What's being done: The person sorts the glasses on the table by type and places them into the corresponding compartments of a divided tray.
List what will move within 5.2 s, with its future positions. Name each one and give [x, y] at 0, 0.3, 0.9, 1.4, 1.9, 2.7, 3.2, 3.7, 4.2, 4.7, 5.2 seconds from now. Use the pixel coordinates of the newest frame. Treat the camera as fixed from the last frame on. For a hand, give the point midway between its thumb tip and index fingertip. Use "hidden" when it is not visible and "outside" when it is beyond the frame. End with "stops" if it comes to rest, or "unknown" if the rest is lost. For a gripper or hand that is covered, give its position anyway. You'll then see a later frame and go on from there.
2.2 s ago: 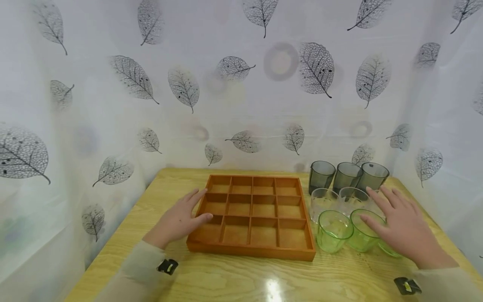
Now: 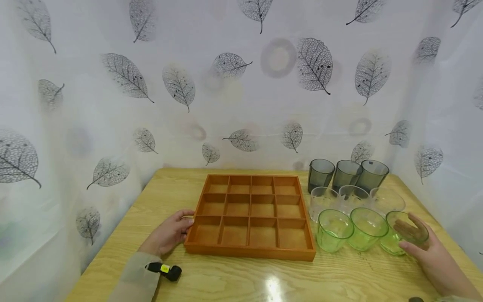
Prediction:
green glass: [402, 233] [402, 233] [403, 234] [406, 232] [412, 223] [401, 201] [375, 188] [344, 181] [315, 171] [288, 165] [265, 160]
right hand: [405, 226] [404, 226] [404, 226] [407, 224] [413, 214] [406, 192] [381, 178] [349, 170] [321, 158] [293, 154] [267, 150]

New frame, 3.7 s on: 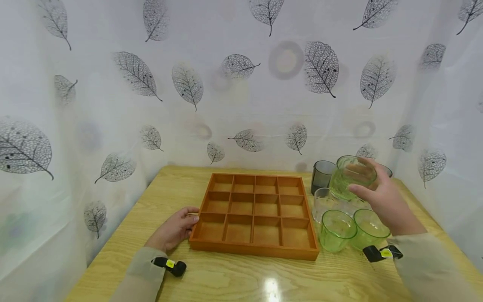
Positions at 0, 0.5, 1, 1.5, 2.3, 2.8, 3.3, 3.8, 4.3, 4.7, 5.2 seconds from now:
green glass: [352, 179] [325, 168] [297, 163] [273, 158] [251, 170] [249, 174] [246, 178] stops
right hand: [354, 171] [326, 159] [299, 154] [273, 150] [252, 162] [249, 167] [246, 175] [246, 177] [247, 174] [250, 165] [261, 154]

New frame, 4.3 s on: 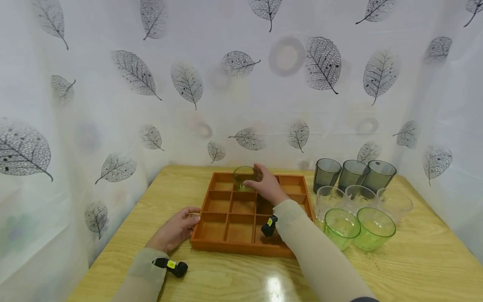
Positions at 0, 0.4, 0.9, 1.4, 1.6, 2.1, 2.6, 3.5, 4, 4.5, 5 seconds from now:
right hand: [248, 173] [251, 164] [262, 152] [290, 151] [306, 156] [350, 176] [388, 200] [378, 221] [374, 223] [374, 223] [378, 221]

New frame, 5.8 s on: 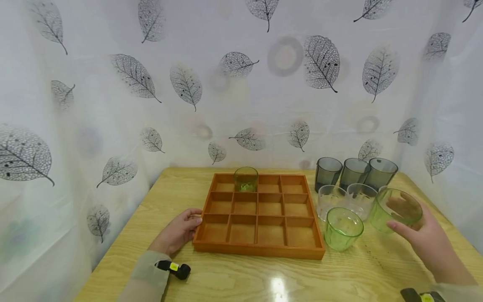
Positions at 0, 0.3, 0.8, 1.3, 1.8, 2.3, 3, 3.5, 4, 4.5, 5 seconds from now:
green glass: [394, 212] [395, 200] [376, 183] [343, 166] [310, 159] [284, 164] [271, 174] [270, 178] stops
right hand: [395, 205] [397, 193] [378, 176] [345, 157] [310, 148] [284, 154] [271, 165] [270, 171] [271, 176] [272, 175] [273, 172]

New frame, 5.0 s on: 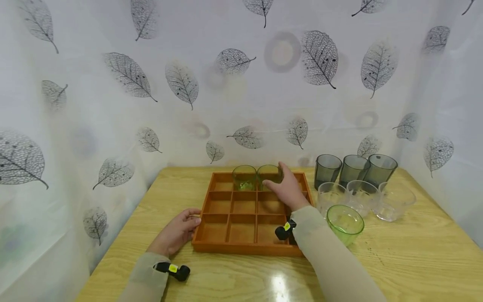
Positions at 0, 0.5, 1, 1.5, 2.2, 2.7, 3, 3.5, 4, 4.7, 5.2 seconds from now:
green glass: [345, 224] [345, 224] [345, 224] [345, 224] [345, 224] [345, 224] [340, 230] [345, 226] [346, 229] [347, 221] [340, 212]
right hand: [272, 171] [274, 161] [284, 158] [309, 165] [348, 193] [349, 210] [346, 215] [341, 220] [341, 221] [345, 211] [341, 194]

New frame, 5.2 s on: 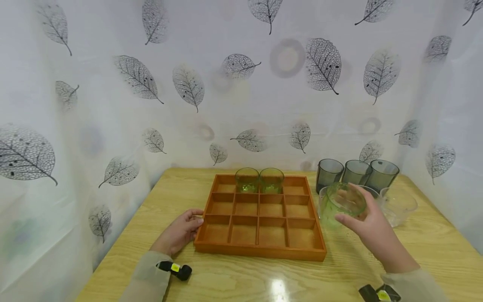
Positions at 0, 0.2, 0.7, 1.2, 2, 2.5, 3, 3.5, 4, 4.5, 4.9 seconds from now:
green glass: [343, 206] [339, 201] [327, 183] [312, 173] [299, 174] [297, 179] stops
right hand: [343, 197] [340, 191] [330, 174] [317, 162] [302, 165] [298, 170] [299, 175] [299, 174] [300, 169] [303, 164] [319, 162]

